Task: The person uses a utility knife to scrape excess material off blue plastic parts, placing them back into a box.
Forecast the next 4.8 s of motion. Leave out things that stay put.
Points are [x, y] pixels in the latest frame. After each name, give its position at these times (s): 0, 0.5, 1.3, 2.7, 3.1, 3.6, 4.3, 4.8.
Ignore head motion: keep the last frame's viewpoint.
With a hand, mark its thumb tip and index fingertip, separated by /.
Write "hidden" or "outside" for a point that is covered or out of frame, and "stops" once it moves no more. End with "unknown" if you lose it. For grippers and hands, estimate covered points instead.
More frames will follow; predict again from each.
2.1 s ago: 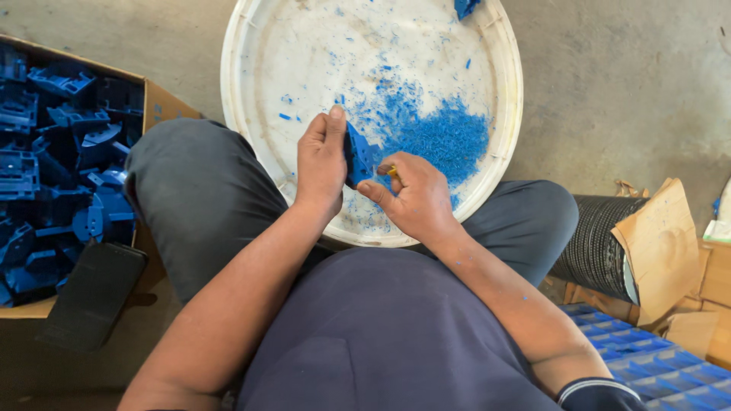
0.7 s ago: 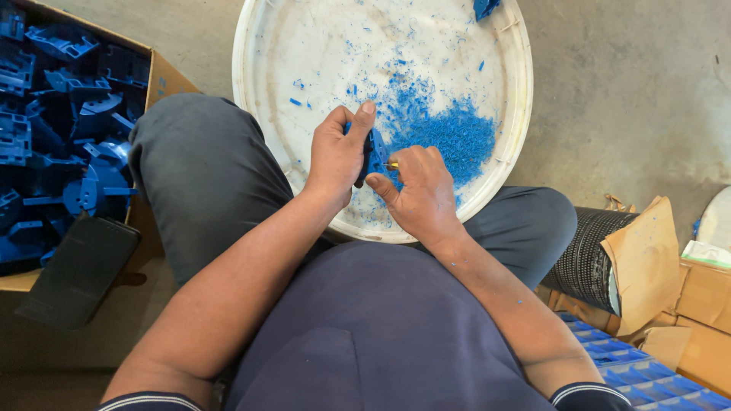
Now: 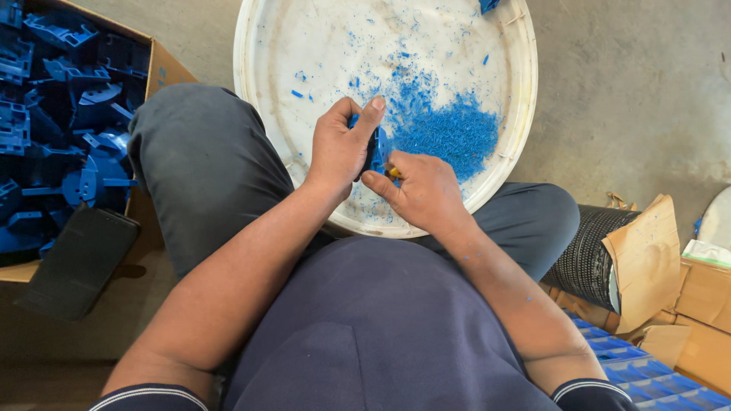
yellow utility knife: [394, 172] [400, 170] [411, 166] [415, 166] [422, 150] [416, 150] [409, 161] [395, 173]
left hand: [379, 100]/[366, 130] [383, 98]/[379, 127] [378, 90]/[373, 117] [380, 99]/[381, 109] [384, 112]/[393, 108] [382, 111]/[381, 114] [384, 116]/[380, 119] [380, 114]/[376, 117]
right hand: [364, 180]/[394, 179] [423, 136]/[425, 141] [383, 183]/[406, 151] [380, 178]/[401, 172] [402, 152]/[409, 155] [367, 192]/[402, 150] [364, 192]/[410, 171] [366, 186]/[410, 188]

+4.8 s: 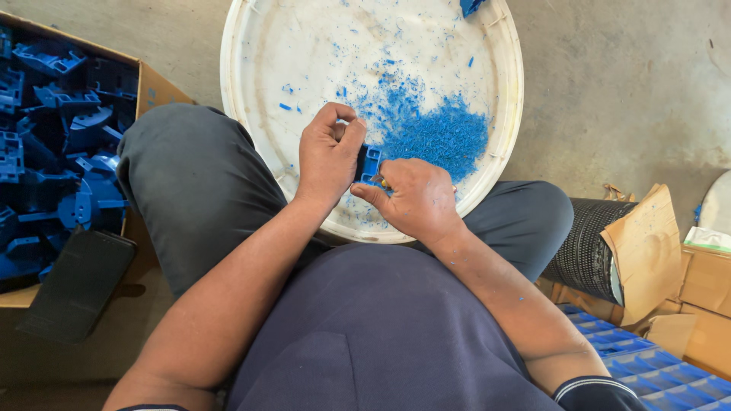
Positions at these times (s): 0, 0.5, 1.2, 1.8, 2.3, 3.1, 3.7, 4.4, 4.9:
blue plastic part: [369, 164] [368, 158] [371, 159] [373, 159] [373, 161] [374, 159] [377, 153] [368, 147] [377, 148]
yellow utility knife: [380, 178] [407, 160] [397, 158] [399, 158] [398, 161] [403, 175] [396, 163] stops
left hand: [360, 122]/[357, 125] [356, 122]/[367, 135] [362, 118]/[367, 142] [364, 118]/[369, 145] [366, 123]/[366, 151] [358, 117]/[359, 149] [366, 122]/[360, 153] [363, 122]/[360, 130] [370, 139]/[366, 139]
right hand: [352, 194]/[396, 191] [382, 163]/[389, 157] [363, 177]/[395, 162] [363, 174]/[398, 165] [362, 177]/[400, 172] [369, 182]/[391, 180] [367, 178]/[399, 170] [370, 172]/[394, 167] [367, 167]/[395, 169]

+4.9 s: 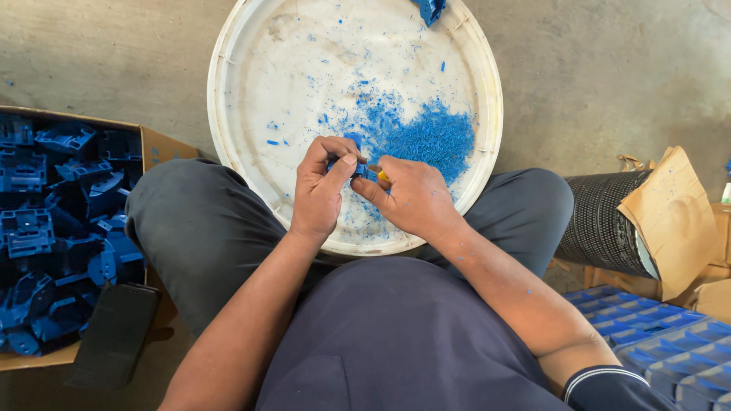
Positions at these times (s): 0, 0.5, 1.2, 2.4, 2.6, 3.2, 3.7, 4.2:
blue plastic part: [359, 167] [358, 168] [355, 164] [357, 183] [357, 186] [355, 181] stops
yellow utility knife: [383, 176] [385, 174] [381, 181] [378, 175] [378, 179] [372, 191] stops
left hand: [350, 160]/[347, 160] [354, 164]/[348, 161] [351, 155]/[350, 158] [354, 147]/[354, 167] [355, 147]/[353, 170] [352, 146]/[351, 169] [350, 144]/[348, 169] [346, 140]/[346, 166]
right hand: [352, 187]/[383, 182] [354, 192]/[384, 178] [354, 189]/[380, 187] [346, 222]/[378, 182] [345, 227]/[378, 183] [341, 218]/[373, 192] stops

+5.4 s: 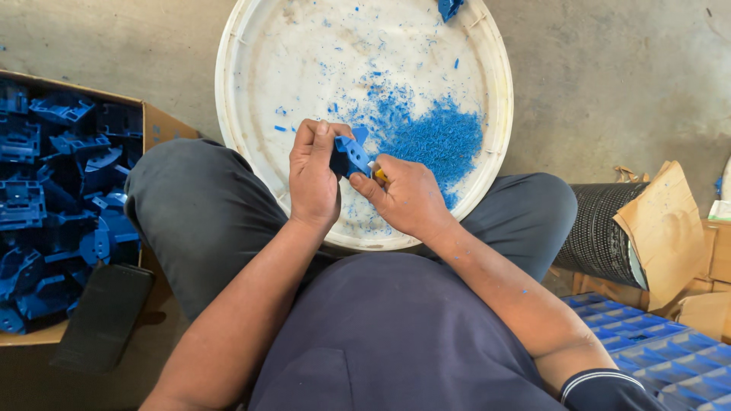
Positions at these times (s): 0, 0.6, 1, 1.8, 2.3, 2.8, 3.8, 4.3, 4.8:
blue plastic part: [351, 155] [349, 164] [360, 165] [351, 159] [354, 163] [356, 162] [358, 170] [356, 184] [358, 179]
yellow utility knife: [379, 175] [388, 165] [394, 158] [384, 167] [379, 168] [375, 170] [402, 172] [385, 187] [397, 197]
left hand: [321, 125]/[333, 140] [325, 122]/[340, 140] [351, 128]/[354, 146] [339, 117]/[335, 136] [343, 120]/[336, 142] [349, 120]/[339, 145] [366, 134]/[344, 155] [361, 140]/[347, 161] [361, 138]/[349, 160]
right hand: [351, 181]/[381, 185] [386, 153]/[384, 155] [365, 166]/[376, 153] [350, 195]/[372, 164] [349, 193]/[372, 169] [349, 191]/[375, 175] [347, 203]/[382, 182] [348, 211]/[385, 195] [365, 205]/[380, 188]

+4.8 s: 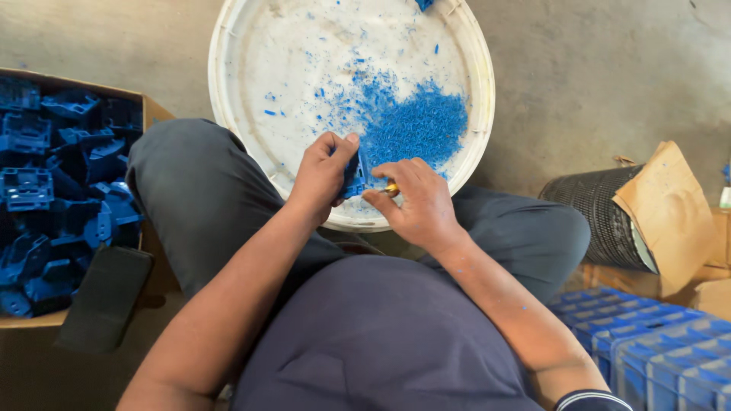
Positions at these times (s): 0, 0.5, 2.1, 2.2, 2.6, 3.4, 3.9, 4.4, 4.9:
blue plastic part: [354, 175] [349, 184] [317, 145] [328, 137] [349, 144] [348, 138] [354, 142] [350, 141] [375, 133]
yellow utility knife: [392, 188] [383, 174] [373, 182] [372, 180] [370, 181] [363, 162] [363, 162] [384, 177] [393, 162]
left hand: [355, 135]/[345, 157] [349, 147]/[341, 167] [326, 139]/[334, 131] [316, 121]/[314, 125] [342, 120]/[336, 127] [338, 115]/[332, 121] [342, 114]/[336, 125] [340, 114]/[332, 120] [365, 113]/[365, 105]
right hand: [361, 198]/[375, 181] [372, 177]/[370, 177] [394, 215]/[390, 186] [391, 208]/[378, 178] [382, 197]/[369, 169] [381, 200]/[371, 166] [379, 200]/[368, 167] [388, 198]/[381, 163] [402, 183]/[393, 155]

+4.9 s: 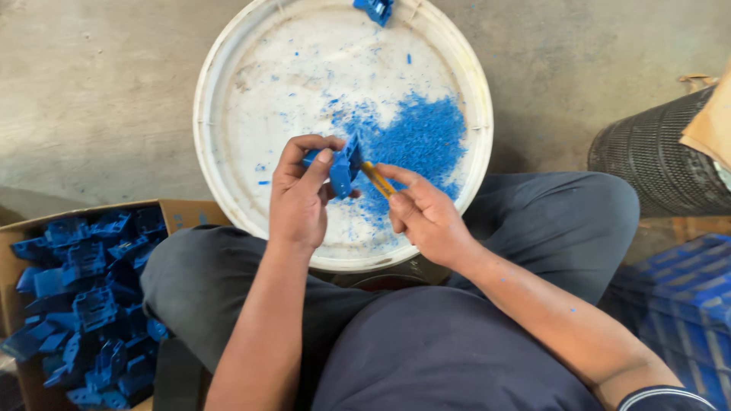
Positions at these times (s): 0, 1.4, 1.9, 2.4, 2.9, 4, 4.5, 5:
blue plastic part: [344, 167] [335, 187] [348, 154] [362, 177] [361, 193] [363, 194] [362, 191] [358, 187]
yellow utility knife: [379, 180] [366, 208] [403, 147] [410, 156] [391, 200] [384, 202] [384, 195] [396, 191]
left hand: [326, 154]/[325, 146] [325, 167]/[316, 174] [332, 130]/[334, 133] [384, 198]/[373, 165] [381, 228]/[375, 182] [395, 214]/[377, 183] [398, 204]/[374, 176] [393, 210]/[367, 170]
right hand: [393, 198]/[379, 173] [381, 225]/[367, 198] [400, 169]/[394, 166] [410, 185]/[397, 166] [409, 211]/[401, 196] [400, 212]/[392, 193] [400, 208]/[392, 187] [403, 201]/[398, 189]

